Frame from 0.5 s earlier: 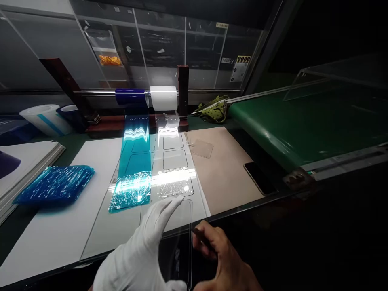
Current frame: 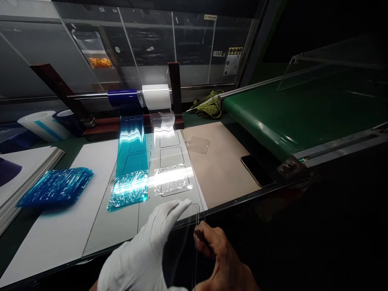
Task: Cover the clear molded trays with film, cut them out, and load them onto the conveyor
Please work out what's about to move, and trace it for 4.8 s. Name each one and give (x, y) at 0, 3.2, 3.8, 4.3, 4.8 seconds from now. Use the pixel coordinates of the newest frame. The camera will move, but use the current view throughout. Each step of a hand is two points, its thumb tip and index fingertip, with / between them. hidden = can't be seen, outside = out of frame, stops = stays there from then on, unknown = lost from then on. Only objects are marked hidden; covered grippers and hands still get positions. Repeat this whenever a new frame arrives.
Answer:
metal craft knife: (199, 235) (219, 171) stops
clear molded tray: (182, 245) outside (148, 252) (181, 208) (157, 196)
left hand: outside/(186, 204) outside/(78, 290) unknown

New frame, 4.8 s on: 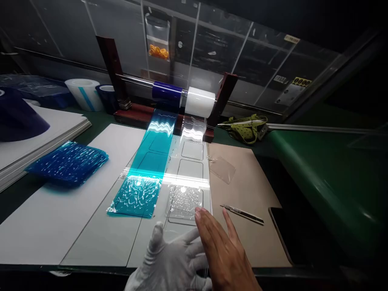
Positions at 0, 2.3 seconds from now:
clear molded tray: (182, 255) (188, 168)
clear molded tray: (223, 169) (219, 180)
left hand: (159, 221)/(209, 222) (193, 243)/(192, 217)
right hand: (188, 280)/(197, 218) (227, 178)/(224, 177)

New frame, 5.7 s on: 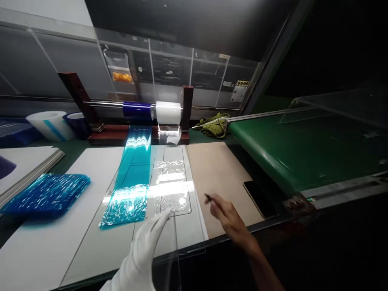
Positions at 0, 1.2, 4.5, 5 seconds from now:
metal craft knife: (209, 198) (192, 258) (231, 200) (231, 200)
red air blow gun: hidden hidden outside (300, 236)
right hand: (211, 201)/(205, 206) outside/(196, 282) (364, 270)/(384, 267) (311, 224)/(314, 221)

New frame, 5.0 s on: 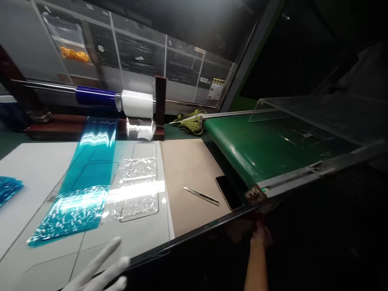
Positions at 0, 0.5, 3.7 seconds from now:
clear molded tray: hidden (127, 256) (138, 149)
blue film strip: (93, 158) (93, 158) (82, 161)
right hand: (269, 213)/(272, 210) (176, 236)/(162, 211) unknown

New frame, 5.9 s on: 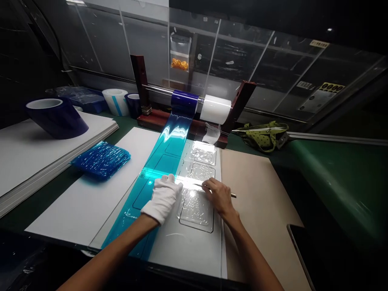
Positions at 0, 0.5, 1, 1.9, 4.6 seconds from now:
metal craft knife: (215, 190) (209, 183) (253, 200) (244, 234) (219, 164)
right hand: (205, 186)/(203, 187) (199, 180)/(199, 185) (236, 195)/(235, 200) (227, 226)/(229, 229) (209, 162)/(209, 165)

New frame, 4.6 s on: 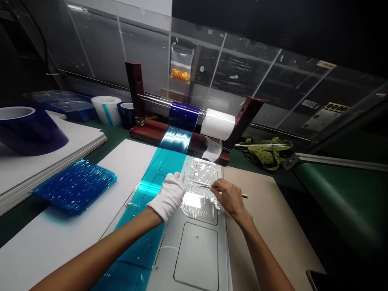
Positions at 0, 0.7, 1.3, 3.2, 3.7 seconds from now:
metal craft knife: (224, 191) (219, 183) (251, 216) hidden (197, 288)
clear molded tray: (201, 205) (201, 205) (203, 203) (160, 175) (153, 188)
left hand: (187, 188)/(186, 181) (176, 181)/(181, 183) (183, 196)/(182, 196) (156, 171)/(152, 169) (109, 218)/(107, 204)
right hand: (212, 188)/(212, 191) (210, 181)/(209, 185) (236, 208)/(235, 209) unknown

